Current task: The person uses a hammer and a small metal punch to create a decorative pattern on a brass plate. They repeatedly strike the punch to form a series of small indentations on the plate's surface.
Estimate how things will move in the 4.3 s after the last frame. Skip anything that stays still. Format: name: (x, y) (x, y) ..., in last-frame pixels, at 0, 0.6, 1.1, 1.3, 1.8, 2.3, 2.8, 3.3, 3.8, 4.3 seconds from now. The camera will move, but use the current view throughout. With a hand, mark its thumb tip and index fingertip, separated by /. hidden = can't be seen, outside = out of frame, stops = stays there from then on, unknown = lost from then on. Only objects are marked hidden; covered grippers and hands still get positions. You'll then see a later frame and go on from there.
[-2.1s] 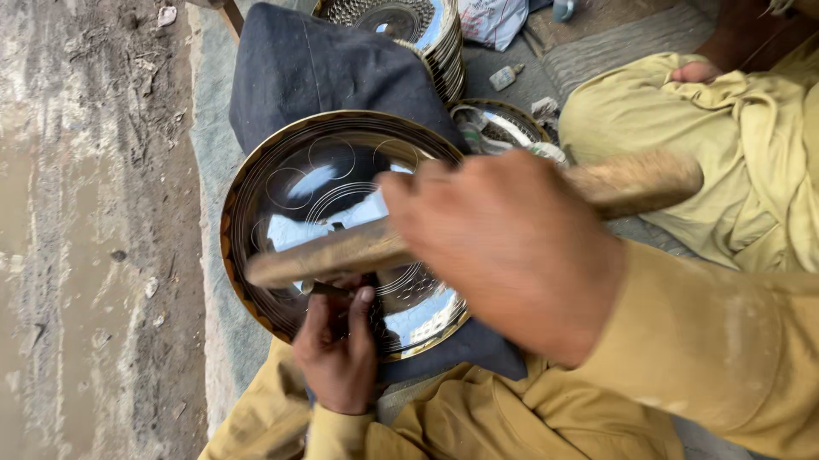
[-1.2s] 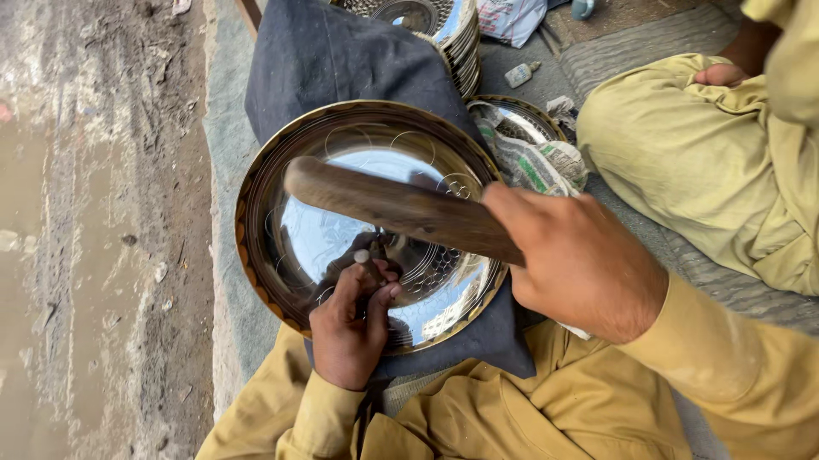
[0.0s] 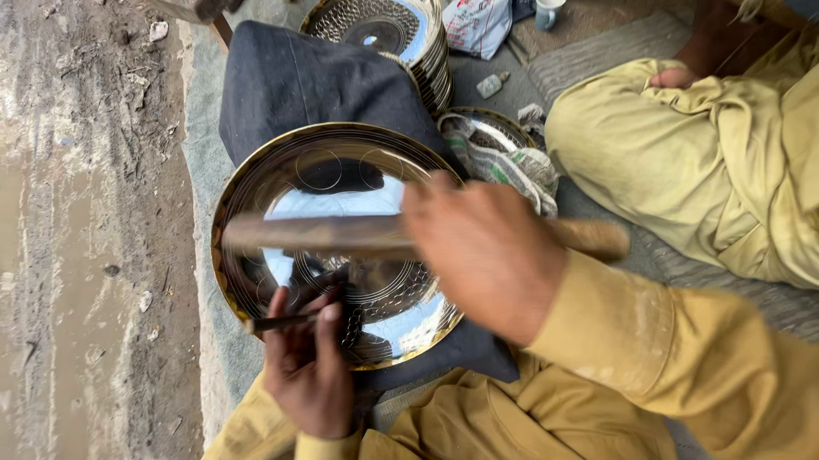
wooden stick mallet: (422, 236) (483, 191) (505, 235) (527, 261) (521, 349) (505, 257) (480, 223) (522, 267) (522, 353) (487, 248)
small metal punch: (282, 322) (355, 293) (378, 286) (385, 284) (378, 285) (372, 286) (350, 298) (390, 289) (432, 312) (384, 278)
left hand: (332, 313)/(287, 288) (386, 320)/(364, 283) (393, 313)/(373, 280) (396, 308)/(387, 267) (420, 335)/(449, 308) (388, 312)/(371, 272) (384, 313)/(353, 292) (399, 321)/(389, 273) (416, 339)/(440, 304) (392, 316)/(380, 271)
right hand: (432, 230)/(418, 196) (476, 232)/(506, 183) (517, 250)/(486, 229) (562, 280)/(527, 251) (531, 385)/(540, 330) (521, 279)/(487, 243) (455, 234)/(429, 216) (538, 288)/(520, 256) (519, 377)/(541, 332) (523, 275)/(498, 237)

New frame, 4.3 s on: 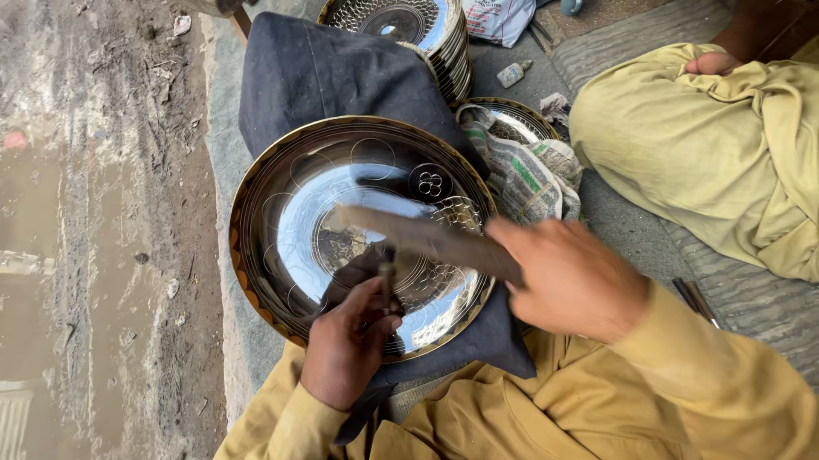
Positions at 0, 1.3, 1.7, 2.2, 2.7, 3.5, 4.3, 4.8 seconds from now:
wooden stick mallet: (486, 256) (437, 214) (503, 236) (521, 284) (527, 367) (488, 240) (414, 227) (519, 253)
small metal punch: (386, 286) (358, 306) (372, 304) (416, 296) (434, 346) (360, 300) (349, 307) (377, 300)
left hand: (394, 324)/(382, 279) (391, 320)/(363, 307) (393, 320)/(371, 290) (417, 335)/(414, 295) (409, 362)/(444, 343) (386, 330)/(357, 290) (383, 321)/(351, 312) (395, 325)/(373, 289)
right hand: (522, 282)/(498, 244) (442, 237)/(421, 200) (496, 250)/(484, 244) (545, 314)/(540, 285) (537, 394)/(543, 349) (503, 280)/(511, 241) (423, 251)/(405, 228) (516, 266)/(490, 246)

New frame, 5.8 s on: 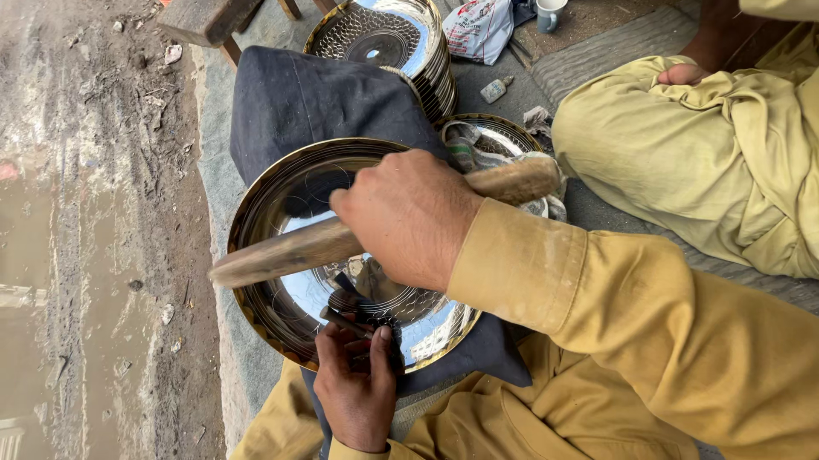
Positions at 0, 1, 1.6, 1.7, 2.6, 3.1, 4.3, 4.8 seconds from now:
wooden stick mallet: (384, 226) (470, 227) (525, 260) (527, 280) (544, 393) (569, 376) (493, 229) (561, 307)
small metal punch: (344, 323) (356, 322) (407, 301) (414, 302) (453, 362) (468, 351) (386, 300) (432, 302)
left hand: (383, 333)/(355, 327) (386, 346)/(355, 308) (422, 329)/(401, 287) (426, 331)/(409, 285) (441, 377)/(468, 362) (446, 367)/(475, 345) (413, 325)/(387, 293) (434, 330)/(431, 284)
right hand: (386, 243)/(374, 225) (468, 269)/(478, 232) (567, 278)/(520, 249) (572, 289)/(526, 244) (555, 411)/(572, 378) (561, 402)/(582, 373) (540, 263)/(508, 220) (599, 336)/(576, 275)

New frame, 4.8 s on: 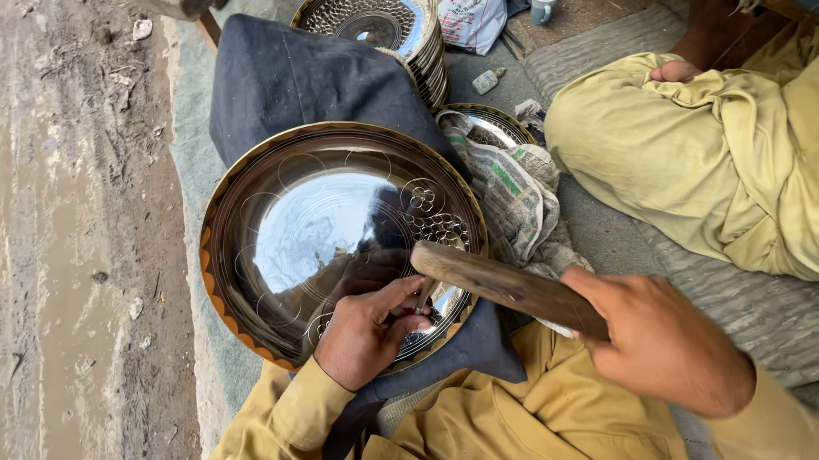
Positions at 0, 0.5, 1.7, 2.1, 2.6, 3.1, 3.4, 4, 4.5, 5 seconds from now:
wooden stick mallet: (550, 300) (573, 344) (518, 250) (526, 242) (550, 361) (548, 367) (546, 335) (510, 264) (494, 256) (561, 346)
small metal punch: (424, 295) (457, 321) (380, 290) (398, 287) (448, 311) (459, 326) (445, 308) (366, 304) (383, 287) (446, 311)
left hand: (425, 323)/(422, 277) (438, 344)/(460, 311) (401, 310)/(375, 282) (414, 312)/(397, 277) (434, 336)/(452, 301) (430, 335)/(462, 314) (429, 330)/(444, 297) (389, 321)/(364, 299) (400, 316)/(378, 277) (433, 334)/(452, 301)
right hand: (587, 328)/(565, 269) (559, 375)/(581, 355) (545, 286)/(543, 239) (562, 262)/(527, 215) (556, 385)/(574, 369) (547, 393)/(561, 363) (559, 360)/(567, 319) (534, 293)/(506, 227) (545, 287)/(507, 241) (545, 379)/(561, 341)

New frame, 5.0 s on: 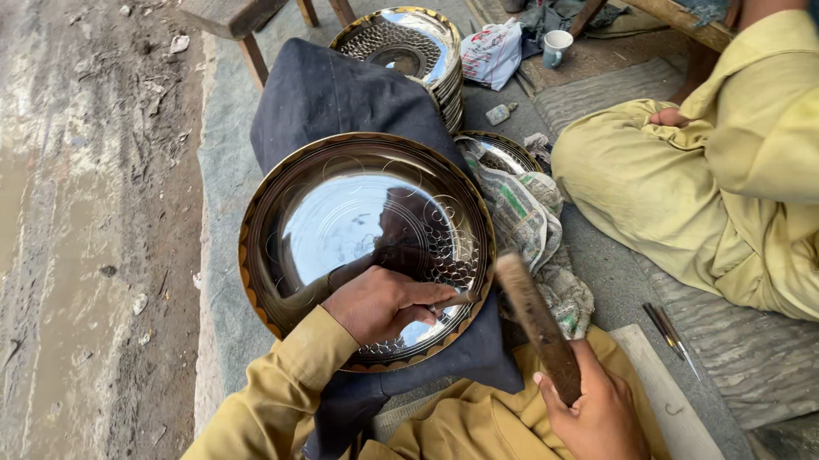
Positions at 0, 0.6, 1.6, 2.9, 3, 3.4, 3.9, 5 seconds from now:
wooden stick mallet: (550, 348) (542, 336) (471, 219) (525, 347) (541, 340) (485, 252) (512, 238) (535, 307)
small metal punch: (452, 302) (447, 292) (361, 281) (449, 291) (449, 290) (378, 266) (407, 263) (426, 269)
left hand: (438, 321)/(458, 292) (426, 310)/(449, 281) (391, 289)/(368, 286) (420, 305)/(448, 283) (423, 303)/(446, 280) (389, 287)/(383, 263) (411, 287)/(413, 247) (423, 291)/(431, 256)
right hand: (534, 376)/(551, 344) (531, 360)/(550, 343) (506, 246)/(485, 200) (521, 362)/(539, 347) (522, 358)/(538, 334) (534, 280)/(521, 249) (539, 272)/(538, 224) (550, 341)/(551, 296)

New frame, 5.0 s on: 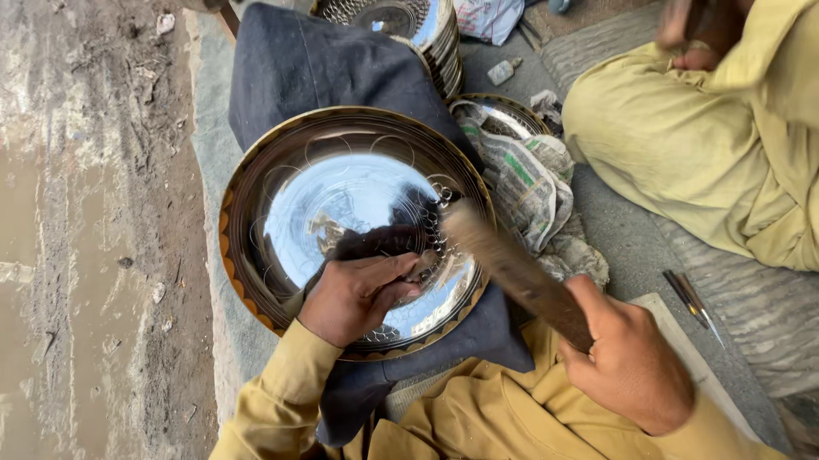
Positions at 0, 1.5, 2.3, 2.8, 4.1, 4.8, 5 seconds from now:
wooden stick mallet: (544, 298) (487, 224) (529, 208) (502, 269) (479, 186) (572, 278) (563, 275)
small metal punch: (420, 266) (290, 344) (227, 272) (260, 343) (321, 330) (427, 271) (415, 264)
shiny brass plate with partial pattern: (357, 234) (366, 249) (384, 253) (390, 254) (354, 261) stops
left hand: (418, 290)/(424, 252) (310, 345)/(298, 323) (255, 267)/(237, 245) (280, 321)/(269, 313) (347, 359)/(323, 314) (418, 296)/(429, 250) (410, 289)/(416, 243)
right hand: (562, 335)/(560, 285) (484, 277)/(493, 219) (508, 263)/(521, 250) (482, 305)/(508, 275) (471, 227)/(483, 205) (562, 316)/(593, 269) (551, 311)/(580, 269)

